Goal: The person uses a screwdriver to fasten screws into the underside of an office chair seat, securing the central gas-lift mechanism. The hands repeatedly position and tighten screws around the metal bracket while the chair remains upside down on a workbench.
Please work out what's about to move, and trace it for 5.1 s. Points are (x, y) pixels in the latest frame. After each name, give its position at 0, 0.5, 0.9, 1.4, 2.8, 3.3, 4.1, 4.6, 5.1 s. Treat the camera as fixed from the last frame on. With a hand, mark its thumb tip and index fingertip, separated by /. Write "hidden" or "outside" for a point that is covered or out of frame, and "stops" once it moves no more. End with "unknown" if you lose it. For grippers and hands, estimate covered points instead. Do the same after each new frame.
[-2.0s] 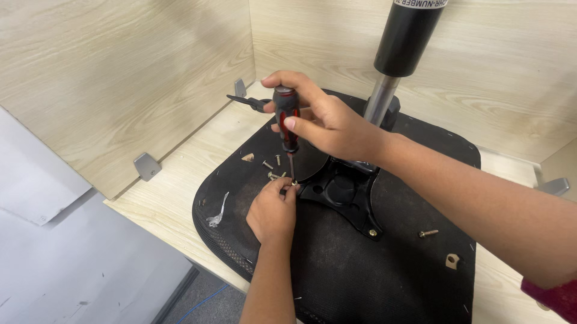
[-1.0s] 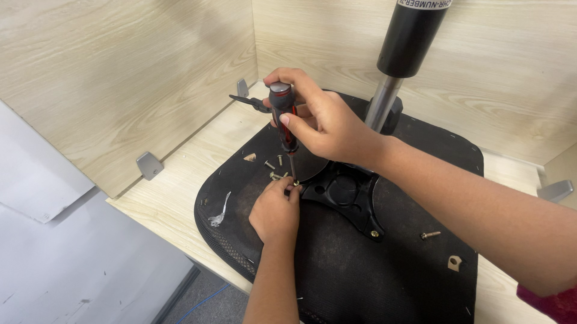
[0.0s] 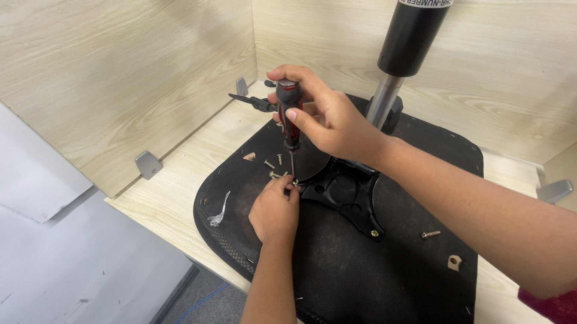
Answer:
red and black screwdriver: (290, 125) (286, 125) (294, 124) (292, 126) (293, 123) (296, 123) (327, 117) (334, 124) (338, 122)
brass screw: (295, 183) (296, 181) (295, 182) (296, 183) (297, 182) (297, 182) (270, 185) (280, 193) (296, 185)
left hand: (295, 190)/(292, 182) (298, 186)/(293, 181) (296, 187)/(292, 181) (297, 187)/(293, 182) (298, 186)/(293, 180) (301, 186)/(295, 179) (277, 187)/(272, 179) (282, 202)/(278, 187) (295, 188)/(296, 183)
right hand: (290, 112)/(270, 77) (271, 135)/(267, 84) (281, 121)/(280, 70) (285, 121)/(272, 80) (286, 115)/(276, 87) (271, 135)/(288, 104) (337, 78)/(342, 74) (338, 90)/(346, 82) (341, 88)/(351, 79)

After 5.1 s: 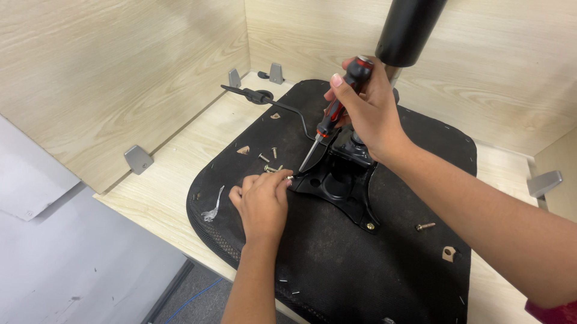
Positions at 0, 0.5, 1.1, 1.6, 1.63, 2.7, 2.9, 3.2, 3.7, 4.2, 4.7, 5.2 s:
red and black screwdriver: (332, 113) (333, 117) (330, 119) (327, 121) (327, 121) (320, 120) (318, 122) (307, 124) (292, 124) (291, 126) (284, 129) (291, 126)
right hand: (334, 77)/(344, 67) (333, 83)/(343, 72) (327, 92)/(337, 79) (326, 92)/(334, 79) (326, 91)/(335, 78) (318, 97)/(327, 80) (312, 103)/(322, 83) (300, 113)/(305, 67) (287, 124)/(276, 82) (282, 126)/(271, 81) (279, 131)/(270, 89) (289, 113)/(270, 79)

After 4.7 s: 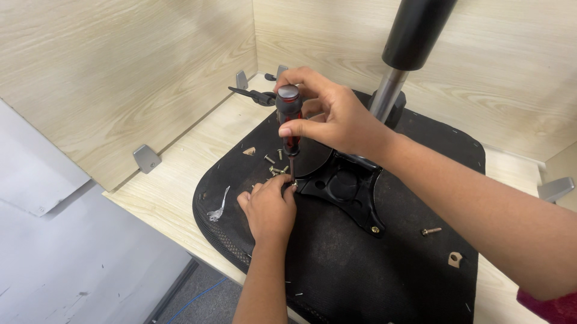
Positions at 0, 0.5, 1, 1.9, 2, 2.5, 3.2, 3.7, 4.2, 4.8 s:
red and black screwdriver: (290, 131) (297, 128) (295, 125) (295, 126) (295, 125) (299, 124) (301, 122) (299, 121) (299, 123) (301, 128)
left hand: (293, 188)/(290, 182) (295, 186)/(295, 181) (293, 186)/(292, 180) (289, 190)/(292, 178) (290, 190)/(292, 178) (289, 192)/(292, 178) (289, 192)/(292, 176) (288, 193)/(291, 176) (286, 186)/(292, 178) (307, 127)/(295, 101)
right hand: (285, 132)/(278, 91) (296, 115)/(278, 81) (283, 125)/(281, 80) (289, 120)/(280, 80) (286, 124)/(285, 81) (305, 104)/(283, 78) (277, 116)/(293, 76) (299, 105)/(284, 77) (283, 120)/(300, 86) (275, 121)/(301, 100)

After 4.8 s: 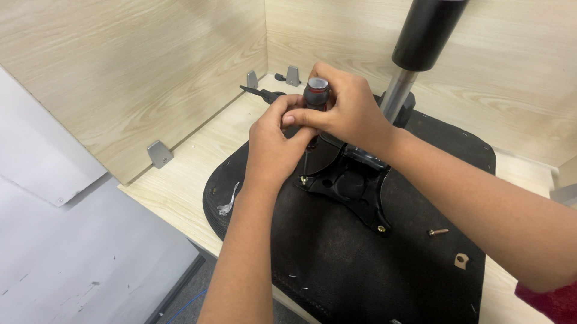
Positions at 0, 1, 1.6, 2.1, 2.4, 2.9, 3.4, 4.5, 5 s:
left hand: (317, 126)/(306, 100) (316, 123)/(306, 107) (316, 123)/(304, 112) (319, 125)/(300, 103) (319, 128)/(303, 110) (323, 126)/(309, 110) (324, 128)/(296, 108) (326, 131)/(306, 104) (324, 126)/(306, 111)
right hand: (286, 119)/(312, 99) (312, 111)/(294, 87) (305, 121)/(293, 92) (298, 116)/(321, 100) (313, 115)/(296, 96) (300, 123)/(310, 98) (302, 116)/(311, 99) (303, 117)/(299, 96) (304, 119)/(302, 90)

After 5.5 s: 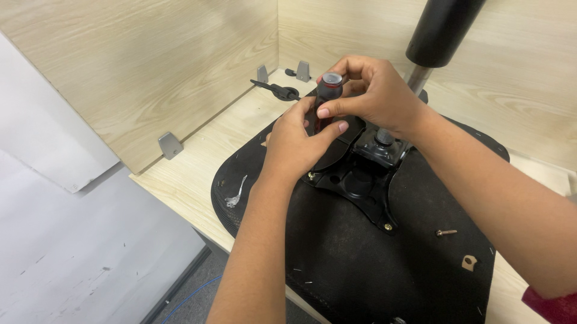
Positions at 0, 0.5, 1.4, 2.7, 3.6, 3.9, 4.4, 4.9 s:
left hand: (344, 128)/(321, 103) (328, 123)/(311, 107) (331, 131)/(316, 115) (331, 127)/(312, 105) (327, 122)/(307, 108) (325, 125)/(306, 109) (327, 123)/(316, 111) (331, 127)/(311, 120)
right hand: (322, 110)/(325, 89) (323, 107)/(305, 84) (320, 113)/(318, 93) (319, 112)/(314, 94) (308, 113)/(316, 91) (313, 109)/(307, 91) (317, 116)/(302, 89) (305, 120)/(320, 101)

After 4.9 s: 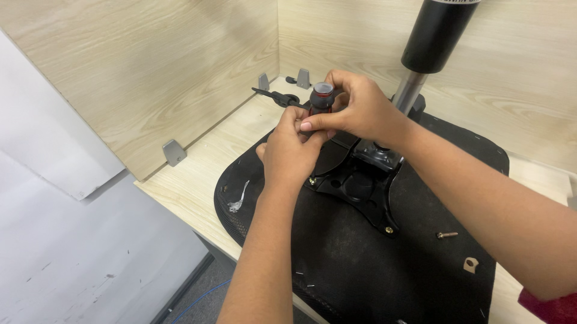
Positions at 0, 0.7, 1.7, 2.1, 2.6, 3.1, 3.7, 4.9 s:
left hand: (332, 132)/(313, 125) (335, 131)/(318, 121) (333, 135)/(316, 119) (329, 132)/(316, 117) (339, 133)/(323, 120) (332, 132)/(313, 115) (322, 132)/(318, 120) (332, 133)/(315, 120)
right hand: (307, 125)/(321, 107) (315, 122)/(322, 104) (321, 118)/(316, 99) (318, 117)/(316, 96) (306, 123)/(335, 105) (320, 120)/(319, 102) (321, 114)/(317, 99) (309, 127)/(322, 111)

